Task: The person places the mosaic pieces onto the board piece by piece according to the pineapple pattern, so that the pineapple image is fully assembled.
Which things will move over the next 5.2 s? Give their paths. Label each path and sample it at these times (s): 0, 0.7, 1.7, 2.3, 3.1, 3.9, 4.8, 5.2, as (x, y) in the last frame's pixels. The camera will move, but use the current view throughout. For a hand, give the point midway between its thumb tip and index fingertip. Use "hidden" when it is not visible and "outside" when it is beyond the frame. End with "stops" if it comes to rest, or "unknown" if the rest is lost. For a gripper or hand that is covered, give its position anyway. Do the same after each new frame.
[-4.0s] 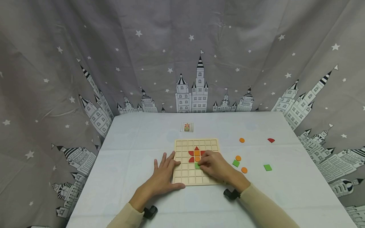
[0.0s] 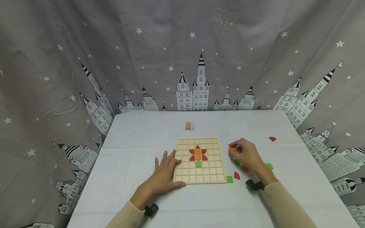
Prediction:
orange circle tile: (231, 149) (223, 155) (212, 164) (210, 163) (207, 164) stops
right hand: (223, 149) (215, 157) (204, 165) (201, 166) (200, 165) (198, 165) (213, 159) (225, 155)

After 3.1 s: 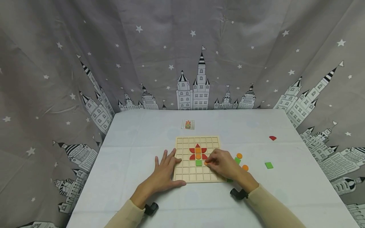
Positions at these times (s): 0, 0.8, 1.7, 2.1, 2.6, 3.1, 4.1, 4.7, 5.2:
orange circle tile: (240, 156) (240, 156) (240, 156) (240, 156) (240, 156) (240, 156) (240, 156) (237, 154) (232, 154)
right hand: (200, 164) (198, 164) (213, 158) (225, 154) (232, 154) (230, 157) (231, 157) (228, 155) (224, 155)

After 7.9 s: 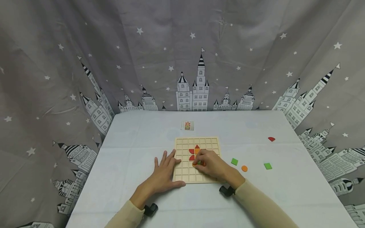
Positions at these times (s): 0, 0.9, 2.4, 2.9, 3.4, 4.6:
right hand: (187, 166) (185, 165) (194, 163) (211, 161) (228, 160) (237, 168)

